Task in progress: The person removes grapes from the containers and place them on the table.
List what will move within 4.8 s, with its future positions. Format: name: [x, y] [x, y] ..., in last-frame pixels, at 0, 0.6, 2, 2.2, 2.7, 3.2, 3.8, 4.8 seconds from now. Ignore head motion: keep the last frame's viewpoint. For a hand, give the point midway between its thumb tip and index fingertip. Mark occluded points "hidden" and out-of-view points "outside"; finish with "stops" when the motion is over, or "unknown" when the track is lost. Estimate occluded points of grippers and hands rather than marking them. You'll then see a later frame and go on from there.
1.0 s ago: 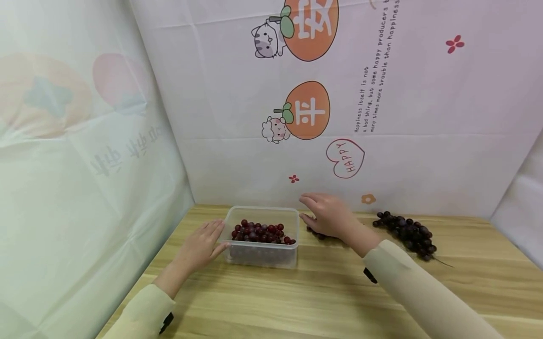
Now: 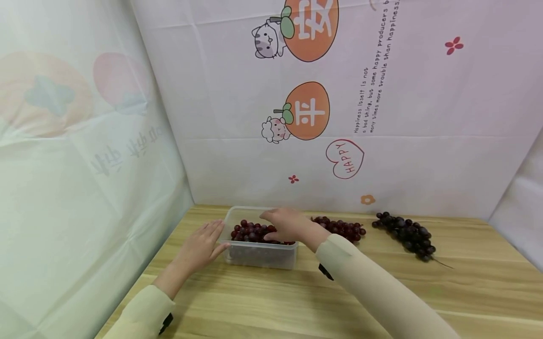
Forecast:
right hand: [266, 228] [261, 236] [264, 240] [262, 235] stops

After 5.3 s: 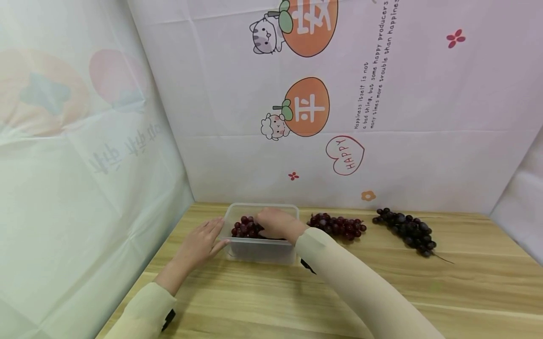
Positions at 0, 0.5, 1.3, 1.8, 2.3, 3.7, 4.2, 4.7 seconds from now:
large dark red grape bunch: [259, 244] [258, 244] [260, 239] [262, 233] [262, 223] [260, 212] [260, 206] [264, 201]
right hand: [266, 233] [270, 232] [268, 225] [269, 218] [269, 211] [265, 196] [268, 189] [273, 182]

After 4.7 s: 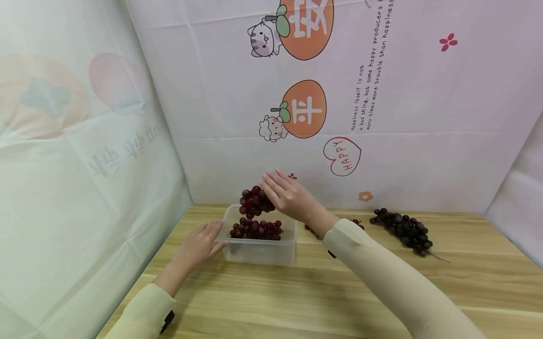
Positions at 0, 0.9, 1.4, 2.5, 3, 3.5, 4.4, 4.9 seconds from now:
large dark red grape bunch: [262, 202] [288, 197] [310, 199] [342, 226] [347, 245] [348, 262] [346, 274] [344, 273]
right hand: [271, 183] [301, 180] [325, 182] [362, 208] [362, 227] [362, 244] [351, 256] [348, 253]

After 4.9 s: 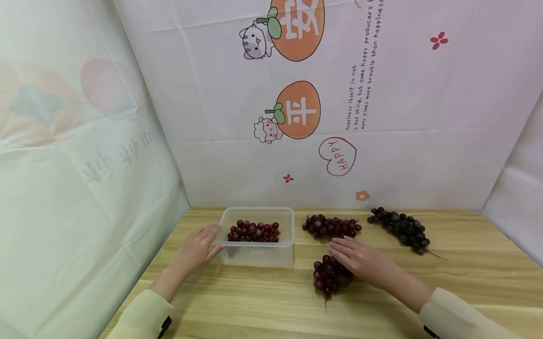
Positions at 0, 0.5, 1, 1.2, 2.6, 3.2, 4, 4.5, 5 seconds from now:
right hand: [344, 253] [340, 253] [347, 261] [347, 263] [324, 244] [299, 232] [265, 221] [257, 222] [256, 226]

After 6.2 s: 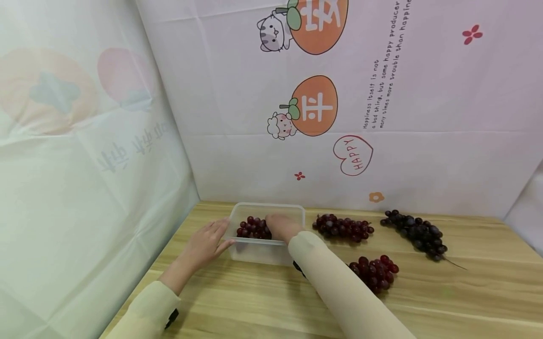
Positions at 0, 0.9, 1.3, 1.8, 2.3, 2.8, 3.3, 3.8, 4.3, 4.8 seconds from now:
red grape bunch: [260, 229] [260, 229] [260, 228] [260, 228] [260, 227] [260, 224] [259, 219] [256, 215] [259, 212] [261, 209]
right hand: [276, 232] [277, 234] [275, 234] [276, 234] [275, 231] [272, 229] [267, 221] [263, 212] [267, 208] [273, 204]

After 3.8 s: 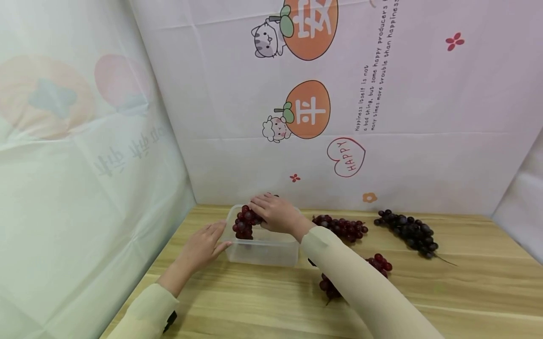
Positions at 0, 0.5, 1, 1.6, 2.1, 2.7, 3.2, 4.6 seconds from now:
red grape bunch: [253, 216] [256, 213] [257, 210] [268, 205] [283, 197] [310, 190] [334, 189] [421, 223]
right hand: [260, 213] [263, 209] [269, 205] [282, 200] [299, 192] [328, 185] [355, 183] [448, 220]

